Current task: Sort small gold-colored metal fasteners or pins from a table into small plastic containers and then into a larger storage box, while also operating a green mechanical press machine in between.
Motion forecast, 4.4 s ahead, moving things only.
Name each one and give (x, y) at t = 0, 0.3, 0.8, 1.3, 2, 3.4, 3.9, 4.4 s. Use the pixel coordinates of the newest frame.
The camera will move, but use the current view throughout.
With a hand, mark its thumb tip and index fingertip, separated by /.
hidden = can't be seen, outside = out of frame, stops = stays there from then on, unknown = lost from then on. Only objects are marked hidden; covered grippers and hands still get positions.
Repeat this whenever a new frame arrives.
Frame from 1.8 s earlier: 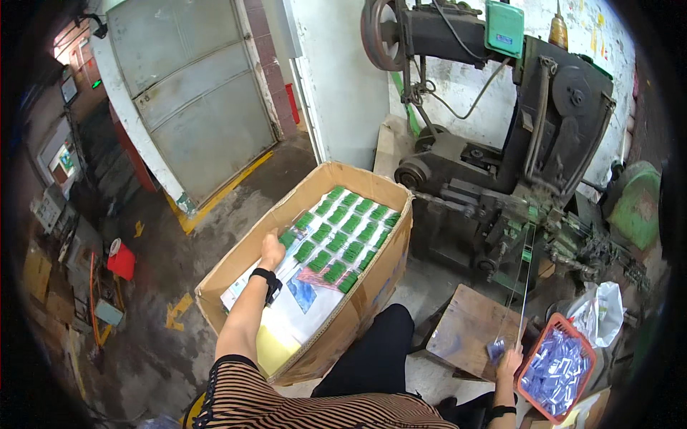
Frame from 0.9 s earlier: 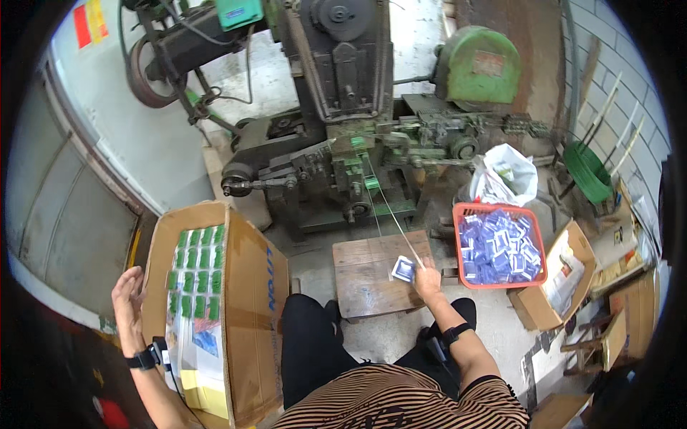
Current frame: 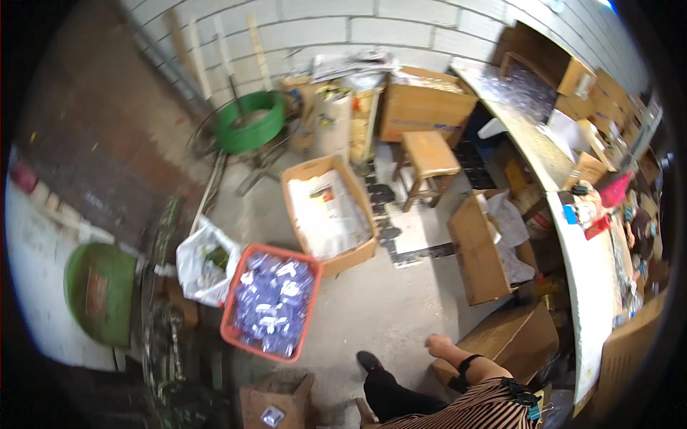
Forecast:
small clear plastic container: hidden hidden hidden hidden hidden (498, 111) (485, 112) (478, 114)
left hand: outside (318, 353)/(326, 349) (327, 228)/(332, 230) (425, 120)/(427, 127) (450, 103)/(451, 108) (496, 110)/(498, 109) (487, 109)/(489, 112) (477, 115)/(481, 119)
right hand: (430, 350)/(428, 349) (477, 376)/(478, 377) (476, 318)/(475, 319) (526, 197)/(534, 195) (523, 166)/(532, 167) (498, 109)/(496, 111) (486, 111)/(484, 112) (478, 114)/(481, 108)

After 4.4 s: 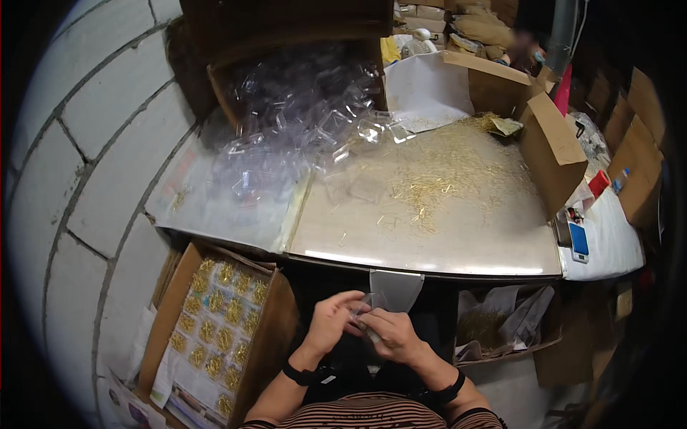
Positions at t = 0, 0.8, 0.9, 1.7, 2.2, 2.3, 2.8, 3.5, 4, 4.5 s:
small clear plastic container: (359, 315) (359, 340) (362, 340) (382, 344) (384, 337) (383, 337) (386, 339) (377, 345) (382, 333) (380, 338)
left hand: (347, 306)/(357, 294) (354, 329)/(359, 324) (358, 327)/(362, 323) (373, 320)/(385, 325) (373, 315)/(388, 320) (373, 314)/(388, 319) (376, 318)/(390, 322) (368, 324)/(381, 334) (373, 312)/(384, 313) (370, 328)/(379, 324)
right hand: (371, 331)/(363, 318) (396, 226)/(400, 202) (402, 220)/(410, 196) (398, 223)/(412, 204) (407, 265)/(408, 247) (410, 253)/(410, 237) (418, 318)/(409, 301) (404, 349)/(407, 325) (389, 350)/(391, 326) (400, 326)/(398, 321)

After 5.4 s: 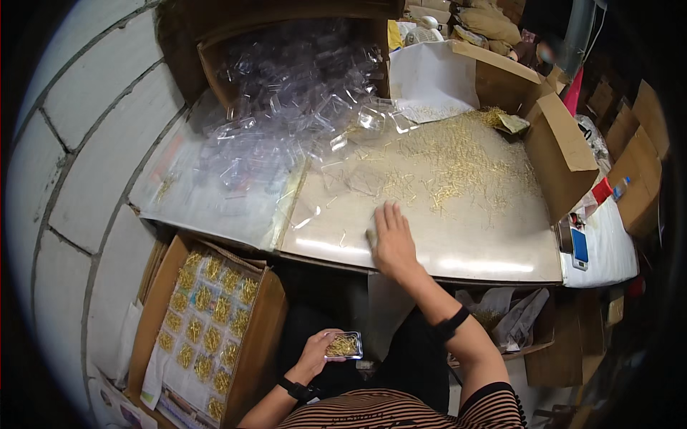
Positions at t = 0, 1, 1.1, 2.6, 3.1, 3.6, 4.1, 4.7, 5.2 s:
small clear plastic container: (343, 345) (375, 339) (372, 341) (370, 341) (368, 327) (355, 333) (374, 335) (336, 336) (199, 388)
left hand: (333, 332)/(343, 333) (367, 319)/(381, 325) (363, 319)/(378, 326) (359, 317)/(372, 320) (352, 317)/(363, 313) (339, 325)/(350, 320) (365, 329)/(372, 323) (300, 335)/(316, 327) (185, 387)/(188, 383)
right hand: (375, 229)/(384, 207) (418, 334)/(412, 319) (420, 336)/(414, 321) (375, 355)/(370, 331) (371, 360)/(363, 333) (379, 327)/(373, 322) (389, 335)/(392, 327) (368, 341)/(354, 319) (353, 329)/(331, 314)

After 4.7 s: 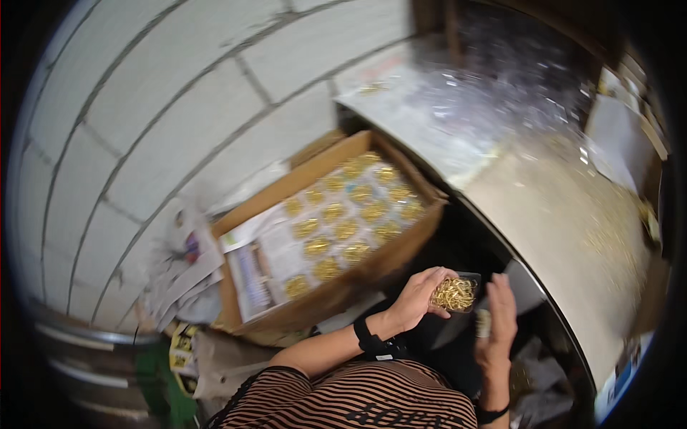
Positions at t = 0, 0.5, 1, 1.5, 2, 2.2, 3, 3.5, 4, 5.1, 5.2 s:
small clear plastic container: (455, 293) (289, 262) (301, 259) (297, 261) (291, 263) (294, 263) hidden hidden (301, 262) stops
small clear plastic container: hidden hidden hidden hidden hidden hidden (494, 181) (493, 214) (443, 305) (463, 319) (461, 322)
left hand: (437, 271)/(451, 274) (278, 253)/(283, 252) (282, 252)/(285, 252) (300, 246)/(290, 241) (299, 266)/(290, 252) (299, 258)/(294, 251) (474, 170)/(468, 157) (497, 198)/(494, 191) (447, 292)/(451, 293) (468, 297)/(474, 309) (466, 297)/(472, 310)
right hand: (483, 311)/(491, 284) (471, 297)/(468, 272) (486, 315)/(484, 297) (524, 327)/(527, 306) (491, 316)/(492, 303) (493, 319)/(492, 305) (611, 251)/(620, 248) (578, 274)/(594, 265) (556, 248)/(571, 236) (504, 346)/(510, 328) (492, 344)/(499, 325)

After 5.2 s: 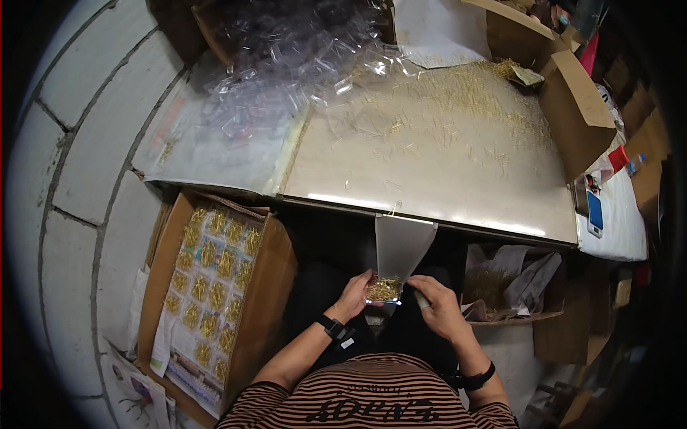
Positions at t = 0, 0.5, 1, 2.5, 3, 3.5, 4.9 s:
left hand: (369, 269)/(384, 274) (364, 280)/(375, 282) (380, 283)/(384, 278) (380, 282)/(390, 275) (380, 285)/(390, 279) (372, 287)/(384, 272) (371, 284)/(379, 276)
right hand: (421, 298)/(412, 280) (406, 305)/(403, 286) (409, 309)/(402, 283) (405, 277)/(398, 262) (399, 278)/(395, 271) (409, 273)/(400, 262) (387, 283)/(385, 270)

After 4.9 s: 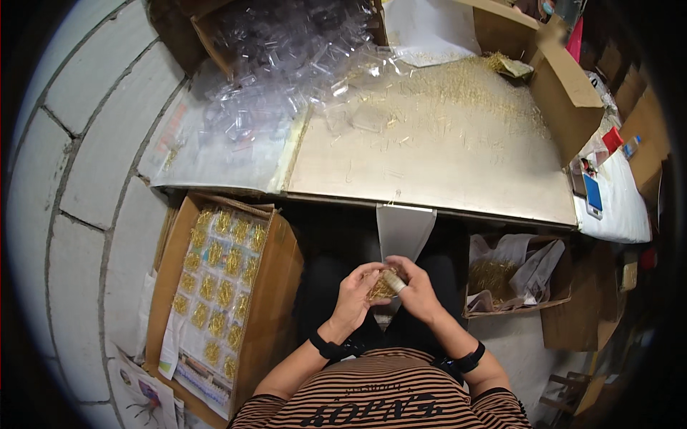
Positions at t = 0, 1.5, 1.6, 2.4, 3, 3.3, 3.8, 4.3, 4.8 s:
small clear plastic container: (383, 284) (391, 286) (394, 285) (379, 295) (359, 291) (199, 326) (201, 336) hidden hidden
small clear plastic container: (370, 118) (370, 118) (370, 118) (370, 118) (370, 118) (370, 118) (370, 118) (370, 118) (384, 119)
left hand: (374, 276)/(382, 268) (378, 264)/(392, 267) (382, 262)/(395, 264) (369, 278)/(379, 280) (328, 278)/(351, 275) (184, 324)/(190, 314) (189, 335)/(192, 336) (246, 205)/(246, 200) (376, 131)/(379, 110)
right hand: (390, 274)/(388, 262) (386, 194)/(383, 177) (393, 228)/(389, 209) (400, 291)/(402, 272) (377, 273)/(370, 263) (363, 265)/(356, 252) (390, 277)/(382, 270) (478, 182)/(482, 163) (426, 121)/(437, 104)

